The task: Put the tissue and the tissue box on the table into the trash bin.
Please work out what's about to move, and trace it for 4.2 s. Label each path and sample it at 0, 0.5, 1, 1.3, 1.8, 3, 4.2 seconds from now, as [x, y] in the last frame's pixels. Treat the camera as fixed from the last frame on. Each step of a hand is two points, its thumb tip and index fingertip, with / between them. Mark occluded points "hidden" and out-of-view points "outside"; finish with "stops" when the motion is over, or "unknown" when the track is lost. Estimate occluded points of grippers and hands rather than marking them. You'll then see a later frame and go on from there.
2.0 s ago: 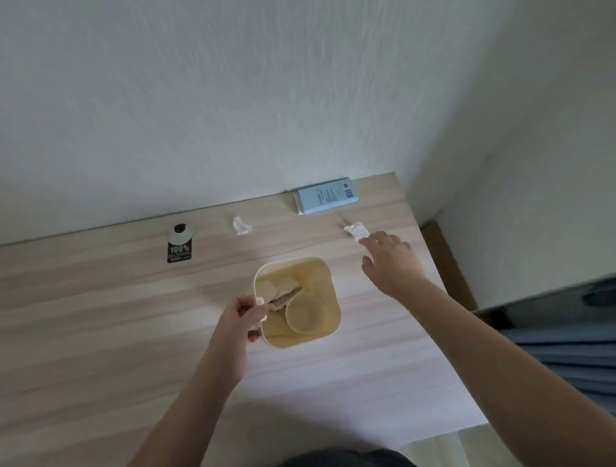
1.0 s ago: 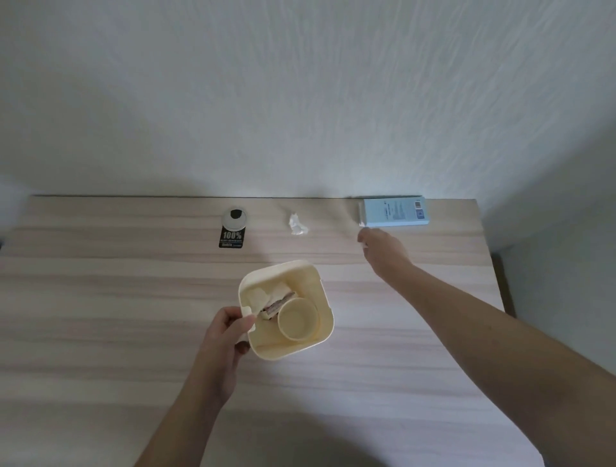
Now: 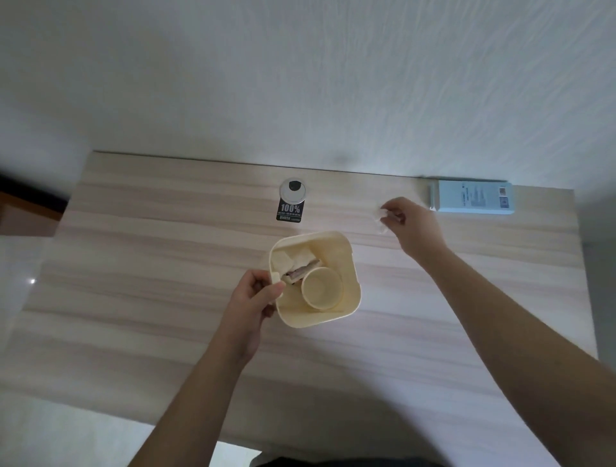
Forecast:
cream plastic trash bin: [315, 279] [379, 306] [411, 326] [424, 315] [431, 296] [439, 330] [390, 389]
light blue tissue box: [472, 196] [472, 196] [472, 196] [472, 196] [472, 196] [473, 260] [543, 426]
crumpled white tissue: [384, 218] [367, 271] [354, 268] stops
left hand: [281, 288]/[275, 281] [348, 310]/[337, 301] [379, 329]/[365, 321] [388, 318]/[377, 312] [394, 300]/[385, 294] [402, 335]/[391, 326] [351, 380]/[345, 369]
right hand: [384, 218]/[383, 208] [410, 296]/[409, 285] [444, 297]/[438, 275] [515, 258]/[504, 244] [464, 231]/[467, 201] [485, 281]/[504, 247] [505, 433]/[499, 393]

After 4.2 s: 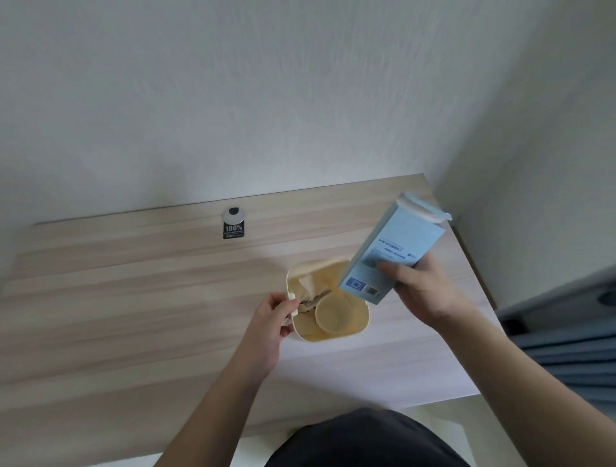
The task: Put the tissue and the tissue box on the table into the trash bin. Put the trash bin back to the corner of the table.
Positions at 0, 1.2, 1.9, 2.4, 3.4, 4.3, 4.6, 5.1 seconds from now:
cream plastic trash bin: [328, 300] [305, 306] [304, 309] [308, 321] [329, 351] [397, 454] [368, 458] outside
light blue tissue box: [393, 248] [294, 294] [290, 308] [285, 311] outside stops
left hand: [299, 302]/[295, 300] [275, 311]/[271, 310] [276, 316]/[276, 311] [277, 326]/[272, 320] [290, 354]/[288, 343] [343, 464]/[346, 430] outside/[323, 461] outside
right hand: [379, 263]/[369, 242] [333, 299]/[316, 289] [304, 316]/[299, 281] [310, 311]/[318, 309] [385, 374]/[395, 307] outside/[433, 367] outside/[399, 367] outside

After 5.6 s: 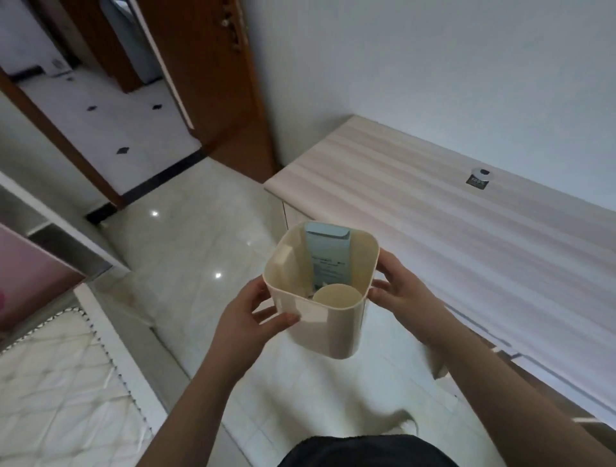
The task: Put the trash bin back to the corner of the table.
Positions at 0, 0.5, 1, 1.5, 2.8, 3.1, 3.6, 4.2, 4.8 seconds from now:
cream plastic trash bin: [321, 286] [245, 270] [243, 190] [205, 180] [195, 90] [211, 81] [228, 74] [257, 67] [327, 84]
left hand: [298, 316]/[281, 273] [216, 298]/[196, 270] [236, 214]/[200, 192] [220, 202]/[173, 180] [191, 108]/[178, 83] [206, 95]/[197, 74] [217, 83]/[219, 65] [240, 69]/[258, 57] [306, 88]/[328, 75]
right hand: [360, 288]/[358, 245] [280, 271]/[278, 229] [266, 197]/[270, 169] [219, 181]/[226, 159] [212, 79]/[209, 78] [231, 76]/[227, 71] [242, 69]/[242, 66] [265, 60]/[271, 60] [336, 82]/[339, 82]

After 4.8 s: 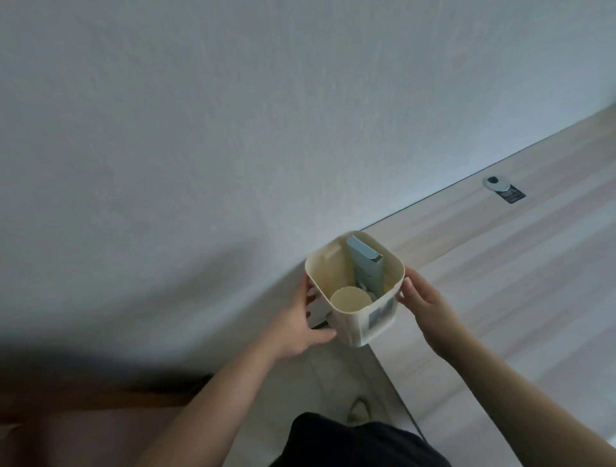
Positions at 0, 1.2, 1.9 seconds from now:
cream plastic trash bin: [354, 286] [377, 236] [370, 228]
left hand: [340, 332]/[312, 269] [341, 249]/[349, 225] [337, 250]/[347, 236]
right hand: [400, 276]/[383, 266] [417, 239]/[405, 232] [395, 242]/[390, 236]

